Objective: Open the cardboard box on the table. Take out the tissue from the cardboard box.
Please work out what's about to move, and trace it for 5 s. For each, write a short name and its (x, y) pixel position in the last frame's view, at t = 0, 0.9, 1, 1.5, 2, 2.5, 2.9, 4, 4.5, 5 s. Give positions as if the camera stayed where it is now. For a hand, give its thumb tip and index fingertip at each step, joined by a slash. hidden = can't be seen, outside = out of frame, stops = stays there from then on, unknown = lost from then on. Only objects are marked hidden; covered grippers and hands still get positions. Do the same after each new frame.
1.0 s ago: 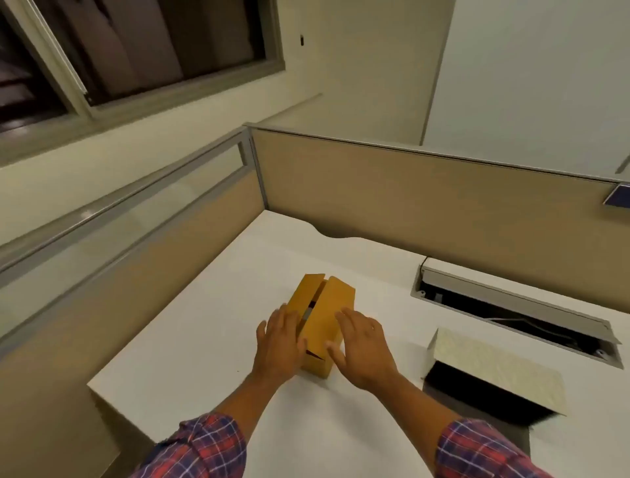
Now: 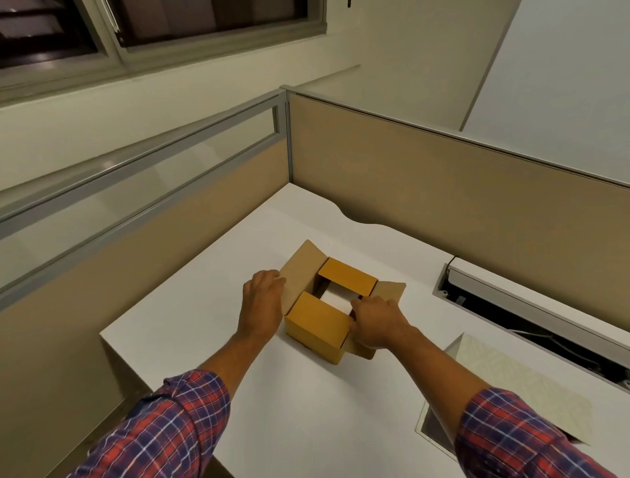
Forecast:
stack of white tissues: (338, 299) (338, 299) (338, 299) (338, 299) (338, 299) (345, 300) (340, 303) (338, 304) (338, 301) (342, 268)
left hand: (275, 300)/(282, 280) (294, 341)/(291, 292) (294, 343)/(292, 292) (295, 340)/(291, 293) (328, 310)/(315, 281) (348, 304)/(333, 289) (345, 304)/(322, 305) (350, 296)/(330, 307) (350, 288)/(338, 302) (326, 248)/(334, 252)
right hand: (353, 320)/(357, 318) (341, 310)/(355, 284) (342, 302)/(360, 272) (346, 287)/(366, 273) (351, 296)/(367, 276) (349, 342)/(368, 313) (352, 345)/(371, 314) (354, 349)/(370, 315) (354, 348)/(370, 314) (347, 340)/(375, 291)

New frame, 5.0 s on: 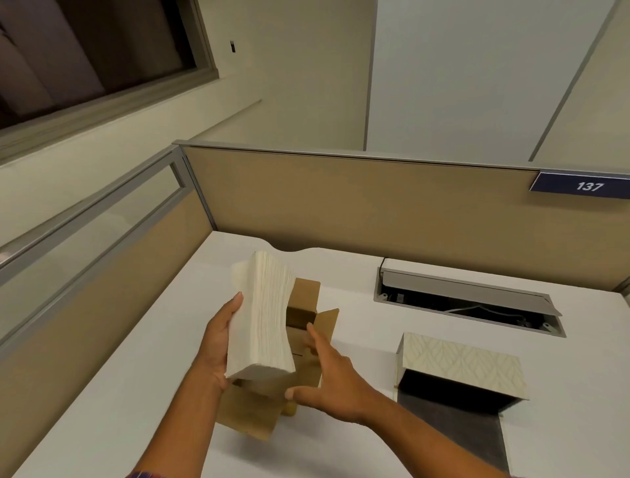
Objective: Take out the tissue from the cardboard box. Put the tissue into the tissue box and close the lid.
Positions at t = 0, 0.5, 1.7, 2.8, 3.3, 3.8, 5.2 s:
stack of white tissues: (261, 317) (328, 323) (457, 434) (456, 421) (458, 425) (458, 425) hidden
cream patterned tissue box: (459, 381) (459, 381) (459, 381) (459, 381) (459, 381) (464, 384) (464, 432)
left hand: (244, 299)/(258, 298) (313, 318)/(318, 301) (412, 417)/(409, 422) (408, 396)/(406, 412) (404, 371)/(393, 368) (407, 360)/(405, 359) (402, 433)/(410, 458)
right hand: (284, 391)/(306, 325) (362, 362)/(386, 331) (513, 442)/(505, 445) (511, 425)/(503, 434) (525, 399)/(533, 396) (529, 396)/(533, 386) (525, 474)/outside

